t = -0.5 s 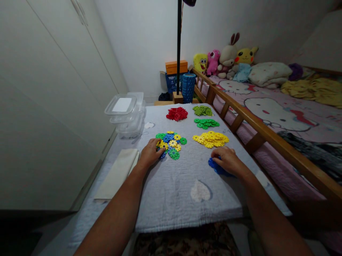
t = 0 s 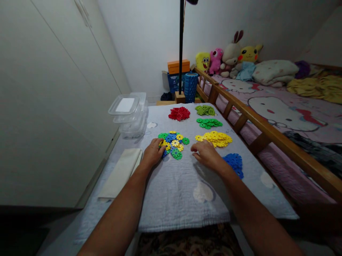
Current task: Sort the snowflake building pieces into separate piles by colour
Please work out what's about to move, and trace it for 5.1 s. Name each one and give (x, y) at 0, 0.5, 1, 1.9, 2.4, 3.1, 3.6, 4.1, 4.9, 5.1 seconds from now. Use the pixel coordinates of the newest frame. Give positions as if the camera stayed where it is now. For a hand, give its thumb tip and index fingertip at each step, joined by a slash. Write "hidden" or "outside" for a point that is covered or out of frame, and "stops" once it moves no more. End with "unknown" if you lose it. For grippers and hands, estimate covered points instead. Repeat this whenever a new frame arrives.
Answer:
green snowflake piece: (176, 154) (176, 154) (187, 147) (208, 123) hidden hidden hidden hidden hidden hidden
green snowflake piece: (186, 141) (186, 141) (186, 141) (186, 141) (186, 141) (186, 140) (193, 131) (213, 122) hidden hidden
left hand: (165, 146)/(165, 141) (163, 146)/(165, 141) (179, 162)/(170, 139) (178, 153)/(172, 138) (174, 158)/(163, 137) (173, 155)/(165, 137) (172, 153)/(165, 136) (170, 149)/(164, 137) stops
right hand: (194, 154)/(192, 152) (177, 158)/(174, 151) (189, 146)/(187, 145) (207, 122)/(206, 118) (203, 120)/(202, 119) (183, 140)/(184, 136) (195, 130)/(195, 130) (213, 121)/(215, 118) (186, 134)/(182, 132) (184, 139)/(179, 134)

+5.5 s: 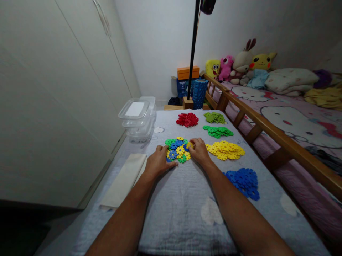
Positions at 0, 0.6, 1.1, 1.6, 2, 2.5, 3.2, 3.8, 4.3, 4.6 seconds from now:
yellow snowflake piece: (190, 145) (219, 144) (219, 148) hidden hidden hidden hidden hidden hidden hidden
blue snowflake piece: (186, 148) (186, 148) (186, 148) (186, 148) (186, 148) (186, 148) (186, 148) (187, 150) (208, 145) (231, 160)
right hand: (191, 147)/(189, 143) (221, 142)/(219, 140) (222, 148)/(219, 148) (207, 147)/(205, 148) (220, 154)/(220, 149) (218, 154)/(218, 151) (199, 152)/(195, 147) (190, 153)/(187, 151) (213, 143)/(209, 144) (233, 154)/(229, 156)

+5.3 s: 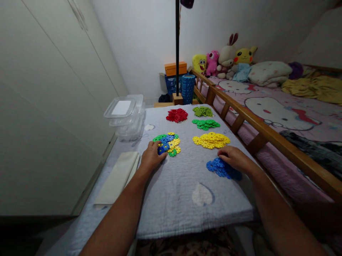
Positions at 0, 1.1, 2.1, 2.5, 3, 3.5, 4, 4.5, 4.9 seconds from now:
yellow snowflake piece: (177, 149) (177, 151) (217, 136) (219, 138) hidden hidden hidden hidden hidden
left hand: (166, 153)/(161, 143) (172, 158)/(163, 144) (171, 158)/(163, 144) (171, 158)/(164, 143) (171, 158)/(164, 144) (171, 157)/(164, 144) (171, 157)/(166, 143) (171, 155)/(169, 147) (170, 154)/(168, 145)
right hand: (220, 155)/(218, 158) (177, 154)/(176, 151) (221, 134)/(219, 134) (222, 137)/(220, 137) (203, 137)/(200, 138) (176, 154)/(170, 145) (176, 154)/(173, 148) (176, 154)/(173, 148) (179, 151)/(177, 150)

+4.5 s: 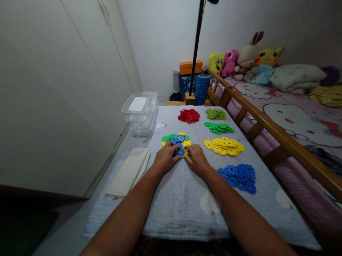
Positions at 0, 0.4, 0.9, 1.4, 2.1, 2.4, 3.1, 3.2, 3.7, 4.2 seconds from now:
yellow snowflake piece: (186, 151) (186, 153) (212, 144) (227, 143) (228, 145) hidden hidden hidden hidden hidden
blue snowflake piece: hidden hidden hidden hidden hidden hidden (181, 153) (182, 153) (188, 152) (187, 154)
left hand: (180, 157)/(180, 147) (179, 155)/(178, 146) (181, 158)/(178, 146) (180, 158)/(179, 146) (180, 158)/(179, 146) (180, 158)/(179, 146) (177, 156)/(177, 144) (177, 155)/(177, 145) (174, 150)/(175, 145) (172, 148)/(173, 144)
right hand: (185, 156)/(184, 149) (190, 154)/(188, 152) (215, 141)/(212, 141) (232, 142)/(229, 141) (233, 145)/(228, 143) (208, 144)/(205, 144) (184, 157)/(180, 150) (184, 158)/(181, 149) (187, 156)/(187, 148) (189, 155)/(188, 151)

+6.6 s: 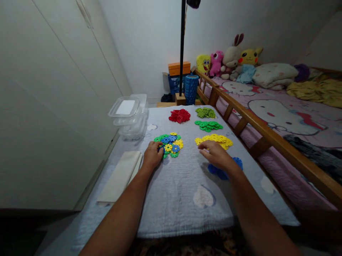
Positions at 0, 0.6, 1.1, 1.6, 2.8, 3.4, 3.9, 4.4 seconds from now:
yellow snowflake piece: (174, 134) (171, 134) (176, 138) (179, 136) (207, 140) hidden hidden hidden
left hand: (162, 148)/(164, 145) (174, 160)/(161, 139) (173, 158)/(169, 140) stops
right hand: (200, 150)/(197, 150) (172, 140)/(171, 134) (174, 139)/(172, 139) (180, 134)/(179, 134) (208, 138)/(205, 138) (203, 137)/(200, 138) (176, 149)/(173, 143) (179, 145)/(177, 141)

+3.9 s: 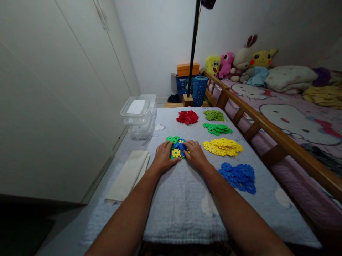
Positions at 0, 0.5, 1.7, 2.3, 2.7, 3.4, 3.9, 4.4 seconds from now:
blue snowflake piece: (183, 146) (187, 145) (188, 146) (191, 145) (193, 142) (215, 129) (217, 131) (237, 160)
right hand: (184, 151)/(181, 145) (187, 148)/(184, 143) (187, 148)/(186, 142) (192, 145)/(191, 146) (195, 142)/(193, 141) (217, 130)/(216, 127) (220, 129)/(218, 128) (237, 156)/(237, 156)

